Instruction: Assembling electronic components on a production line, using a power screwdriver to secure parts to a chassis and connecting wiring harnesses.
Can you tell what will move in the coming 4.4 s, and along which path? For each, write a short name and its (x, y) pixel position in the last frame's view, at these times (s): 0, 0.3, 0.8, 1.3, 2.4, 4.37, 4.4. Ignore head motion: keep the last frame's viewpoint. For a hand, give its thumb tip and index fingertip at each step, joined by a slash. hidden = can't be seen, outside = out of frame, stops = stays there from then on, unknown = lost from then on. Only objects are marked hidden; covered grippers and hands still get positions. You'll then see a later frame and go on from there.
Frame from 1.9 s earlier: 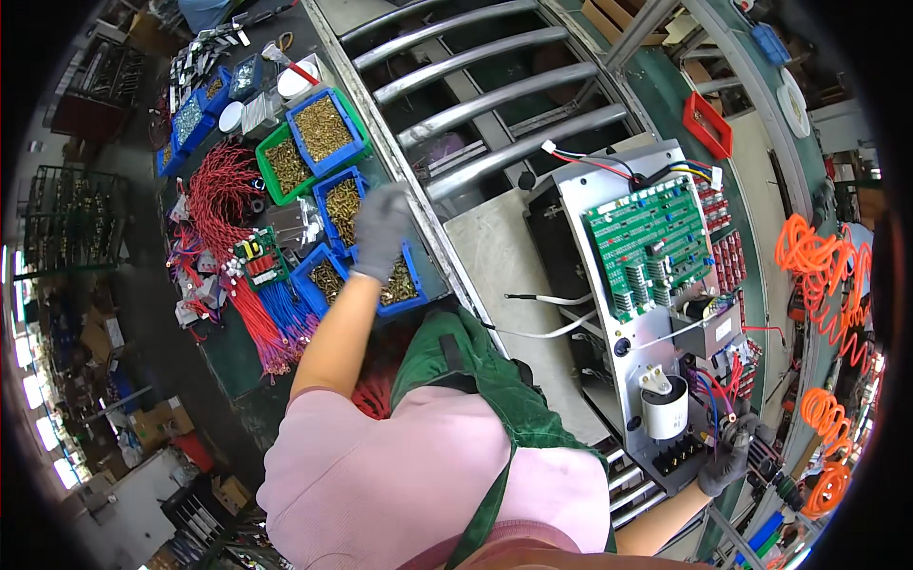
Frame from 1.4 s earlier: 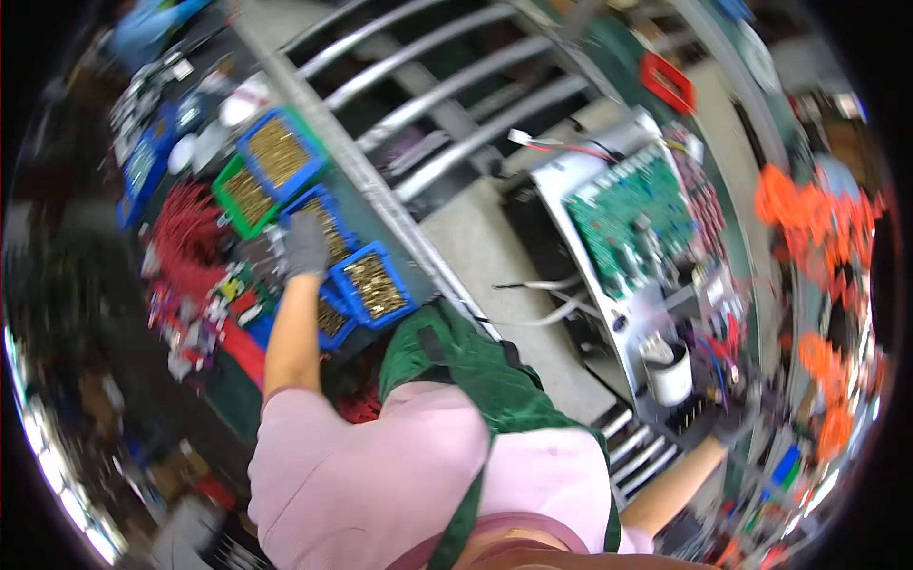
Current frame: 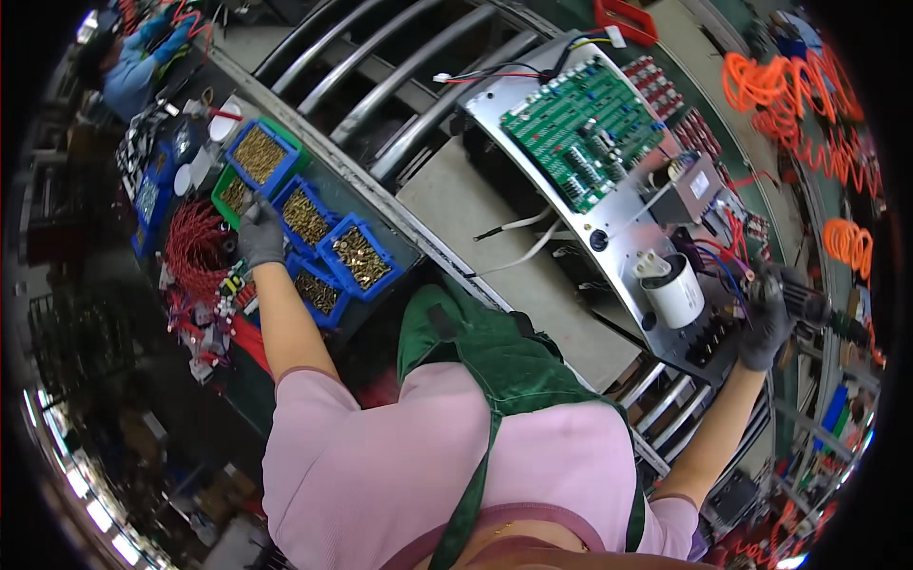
pneumatic screwdriver: (802, 302) (802, 301) (799, 294) (801, 289) (790, 258) (797, 232) (798, 230)
left hand: (257, 207)/(256, 197) (292, 209)/(286, 202) (300, 211)/(295, 207) (302, 208)/(297, 203) (297, 195)/(288, 197) (308, 143)/(318, 147) (317, 136)/(329, 140)
right hand: (769, 282)/(778, 266) (770, 283)/(773, 267) (758, 272)/(773, 258) (762, 268)/(777, 255) (758, 251)/(770, 232) (755, 249)/(758, 235) (756, 248)/(758, 234)

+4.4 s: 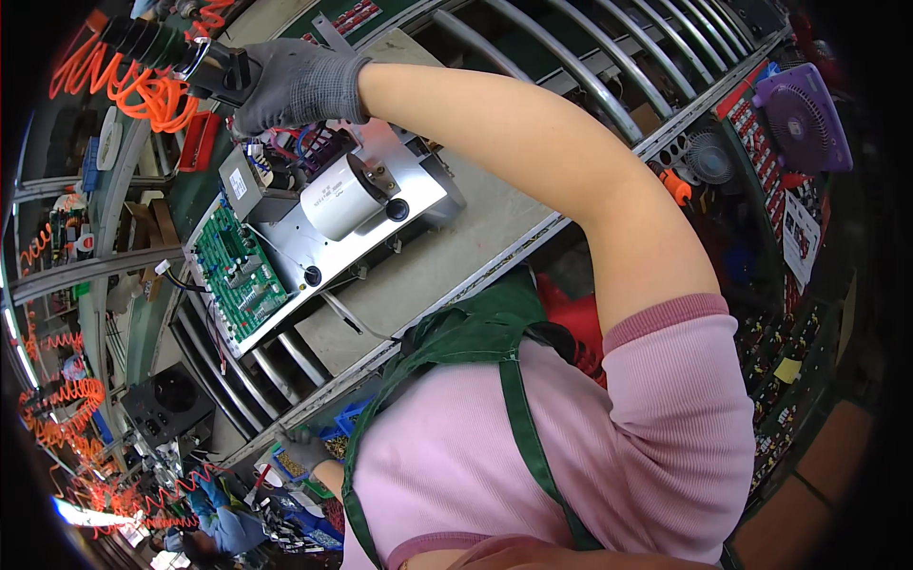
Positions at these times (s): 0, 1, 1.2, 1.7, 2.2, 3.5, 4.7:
pneumatic screwdriver: (214, 68) (221, 71) (225, 78) (224, 81) (229, 82) (220, 87) outside
left hand: (275, 433)/(281, 423) (301, 239)/(313, 229) (301, 240)/(313, 229) (293, 242)/(308, 231) (279, 251)/(293, 237) (283, 247)/(297, 235) (277, 233)/(280, 208)
right hand: (246, 133)/(252, 107) (245, 135)/(248, 98) (246, 140)/(247, 100) (246, 142)/(241, 98) (249, 142)/(242, 100) (248, 147)/(238, 108) outside

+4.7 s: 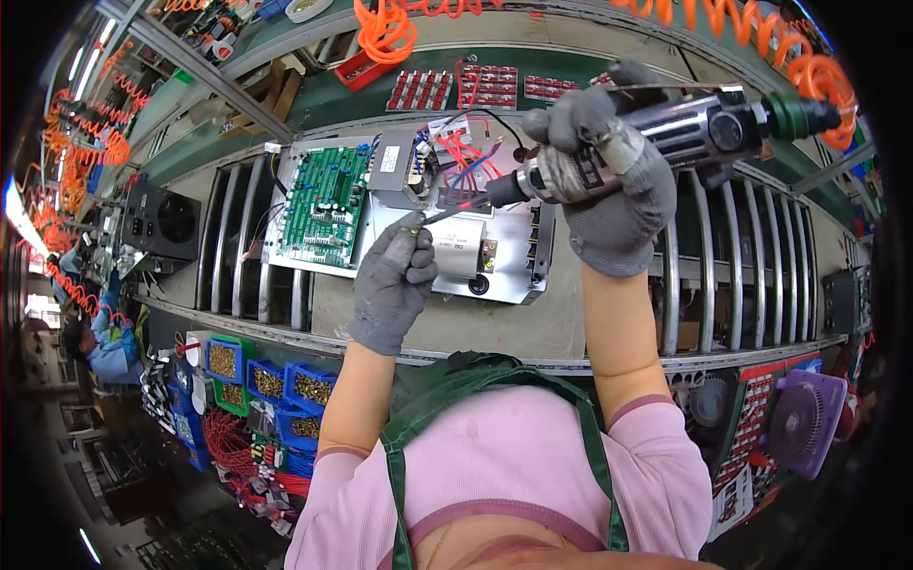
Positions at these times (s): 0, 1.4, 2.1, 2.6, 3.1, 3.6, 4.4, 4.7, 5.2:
pneumatic screwdriver: (656, 142) (693, 168) (732, 195) (731, 179) (574, 41) outside (706, 201) (677, 210) (660, 217)
white circuit breaker with red wires: (449, 131) (449, 131) (389, 104) (393, 128) (385, 136) (496, 107) (500, 162) (503, 146) (500, 153)
brass screw: (415, 228) (513, 172) (576, 164) (563, 142) hidden hidden (580, 151) (558, 155) (546, 167)
left hand: (403, 233)/(418, 216) (418, 85)/(411, 107) (381, 111)/(373, 107) (381, 150)/(351, 129) (374, 154)/(354, 148) (480, 139)/(466, 92) (492, 185)/(506, 138) (505, 178)/(499, 128) (500, 188)/(508, 131)
right hand: (614, 139)/(581, 69) (733, 162)/(729, 129) (770, 199)/(767, 169) (758, 177)/(754, 145) (516, 41)/(532, 18) outside (728, 194)/(725, 184) (697, 205)/(694, 195) (677, 207)/(676, 199)

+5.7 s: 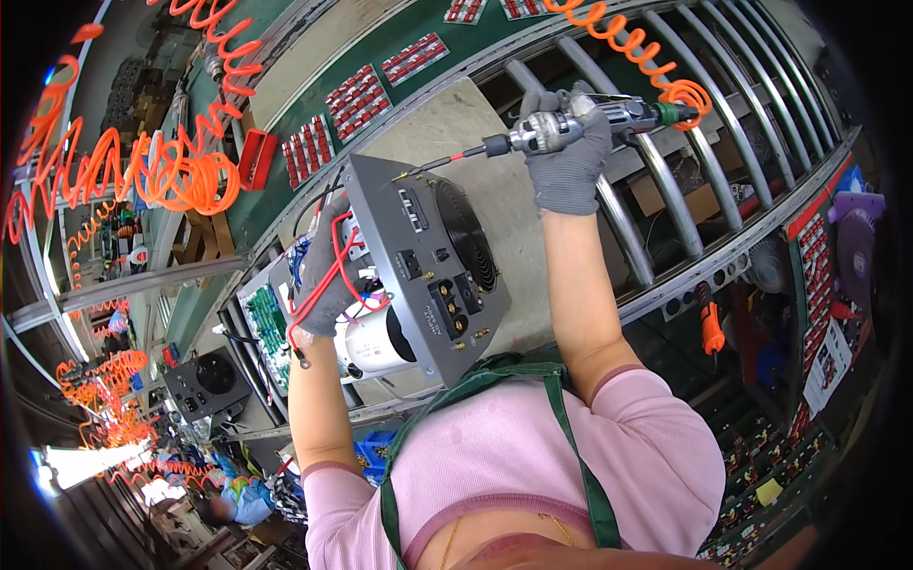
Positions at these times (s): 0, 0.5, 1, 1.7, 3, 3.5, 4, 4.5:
pneumatic screwdriver: (568, 128) (610, 108) (652, 117) (612, 134) (603, 122) (579, 92) (557, 66) (562, 80)
white circuit breaker with red wires: (352, 242) (274, 236) (291, 214) (355, 218) hidden hidden hidden hidden
brass screw: (401, 177) (440, 146) (462, 127) (431, 175) (436, 150) (429, 156) (425, 156) (421, 160)
left hand: (386, 255)/(356, 196) (251, 251)/(259, 235) (268, 213)/(281, 205) (395, 236)/(360, 186) (411, 232)/(370, 176) (400, 243)/(381, 177) (419, 237)/(383, 171) (417, 235)/(382, 172)
right hand: (581, 99)/(578, 92) (634, 83)/(627, 74) (684, 101)/(677, 80) (635, 109)/(628, 95) (625, 104)/(616, 83) (594, 70)/(574, 57) (564, 41)/(549, 36) (570, 51)/(557, 46)

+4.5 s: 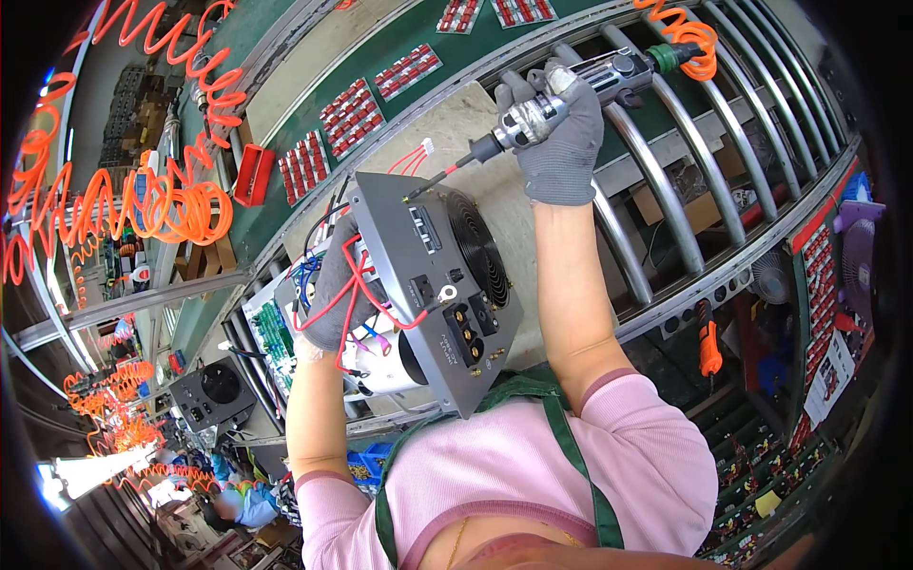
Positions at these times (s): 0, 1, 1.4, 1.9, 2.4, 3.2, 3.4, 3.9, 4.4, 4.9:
pneumatic screwdriver: (553, 107) (594, 264) (619, 290) (623, 267) (643, 185) (594, 188) (592, 187) (588, 186) (612, 172) (495, 244)
brass screw: hidden hidden (362, 327) (368, 348) (439, 239) (429, 260) (429, 263) (429, 259) hidden hidden
left hand: (406, 277)/(370, 210) (333, 336)/(301, 303) (379, 328)/(326, 291) (377, 327)/(352, 288) (315, 285)/(278, 219) (382, 279)/(358, 209) (381, 276)/(364, 215) (384, 270)/(365, 218) stops
right hand: (562, 75)/(548, 67) (682, 218)/(651, 134) (668, 248)/(640, 204) (679, 227)/(622, 177) (668, 155)/(656, 124) (604, 164)/(598, 129) (603, 161)/(596, 129) (600, 152)/(587, 131) (627, 141)/(613, 123) (504, 266)/(516, 242)

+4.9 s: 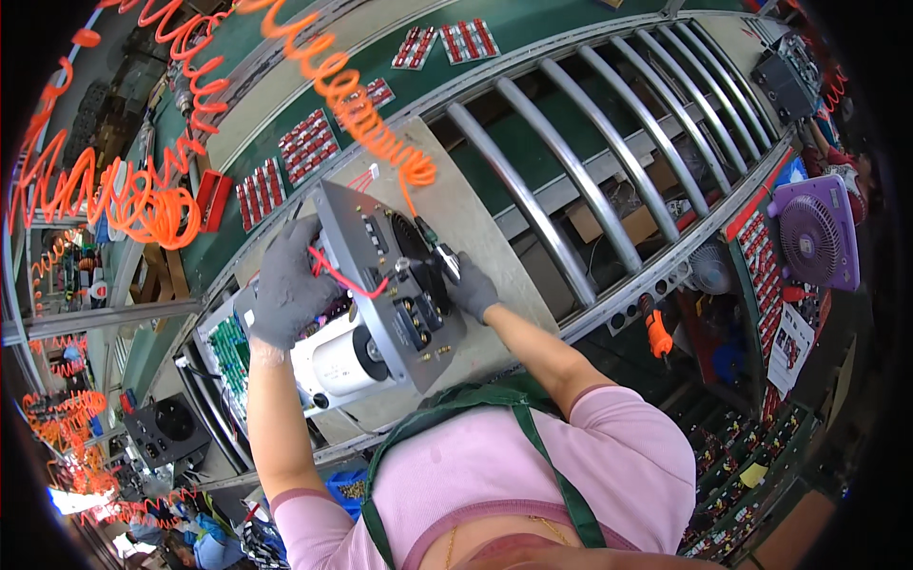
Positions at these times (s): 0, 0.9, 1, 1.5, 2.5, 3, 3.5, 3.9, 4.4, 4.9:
white circuit breaker with red wires: (322, 256) (325, 285) (324, 284) (321, 282) (308, 269) stops
circuit board strip with red capacitors: (415, 47) (405, 32) (404, 36) (404, 59) (403, 76) (359, 10) (74, 262) (168, 125) (258, 39) (233, 46)
circuit board strip with red capacitors: hidden hidden hidden hidden hidden hidden hidden (249, 172) (278, 35) hidden
left hand: (345, 266)/(329, 220) (346, 292)/(330, 245) (346, 291)/(330, 243) (342, 295)/(330, 242) (289, 234)/(290, 223) (271, 190)/(262, 159) (257, 206)/(239, 174) (245, 175)/(238, 153) (264, 36)/(263, 41) (256, 51)/(251, 59)
right hand: (451, 280)/(461, 259) (419, 74)/(422, 67) (417, 74)/(420, 66) (417, 92)/(419, 83) (416, 89)/(430, 89) (449, 72)/(451, 30) (247, 162)/(249, 111) (253, 43)/(251, 69) (298, 0)/(298, 14) (263, 25)/(273, 34)

